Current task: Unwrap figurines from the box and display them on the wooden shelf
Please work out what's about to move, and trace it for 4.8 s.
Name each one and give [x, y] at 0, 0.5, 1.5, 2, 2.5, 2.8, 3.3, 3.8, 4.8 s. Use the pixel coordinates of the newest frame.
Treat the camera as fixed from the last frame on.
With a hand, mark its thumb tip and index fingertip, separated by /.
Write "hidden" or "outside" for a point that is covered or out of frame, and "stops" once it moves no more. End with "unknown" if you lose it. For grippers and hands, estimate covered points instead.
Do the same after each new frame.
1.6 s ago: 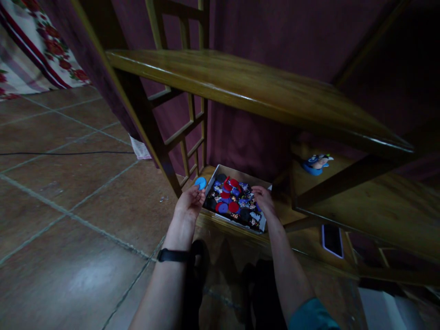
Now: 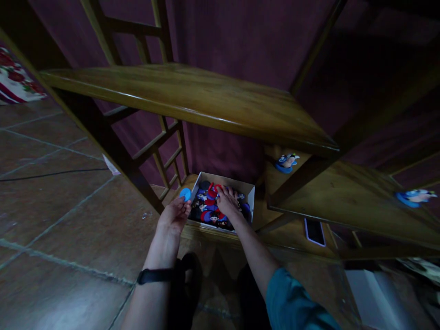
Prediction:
small figurine with round blue base: [186, 196] [189, 196] [184, 196] [181, 196] [177, 195] [176, 196] [176, 195] [179, 196] [217, 198]
left hand: [186, 200]/[184, 197] [189, 200]/[187, 198] [184, 200]/[182, 197] [181, 199]/[179, 196] [176, 198]/[175, 195] [176, 199]/[174, 195] [176, 199]/[175, 196] [178, 198]/[177, 196] [214, 202]/[213, 199]
right hand: [219, 198]/[218, 188] [204, 214]/[209, 202] [218, 198]/[213, 188] [228, 195]/[220, 195] [207, 191]/[204, 183] [217, 194]/[214, 192] [222, 192]/[217, 191] [202, 211]/[198, 211] [225, 196]/[226, 190]

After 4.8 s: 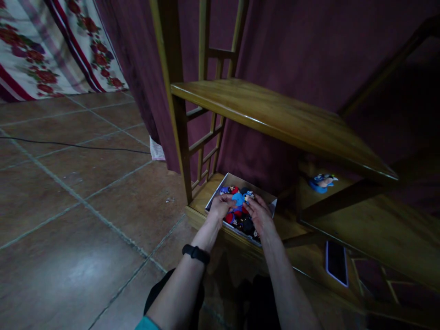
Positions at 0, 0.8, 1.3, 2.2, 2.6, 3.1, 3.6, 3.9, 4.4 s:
small figurine with round blue base: [241, 198] [240, 196] [240, 196] [240, 197] [241, 214] [231, 245] [233, 251] [234, 249] [234, 254]
right hand: [249, 198]/[251, 193] [243, 199]/[245, 193] [243, 199]/[245, 193] [242, 201]/[242, 194] [242, 215]/[242, 203] [237, 249]/[237, 235] [241, 256]/[237, 245] [240, 254]/[237, 244] [244, 256]/[239, 246]

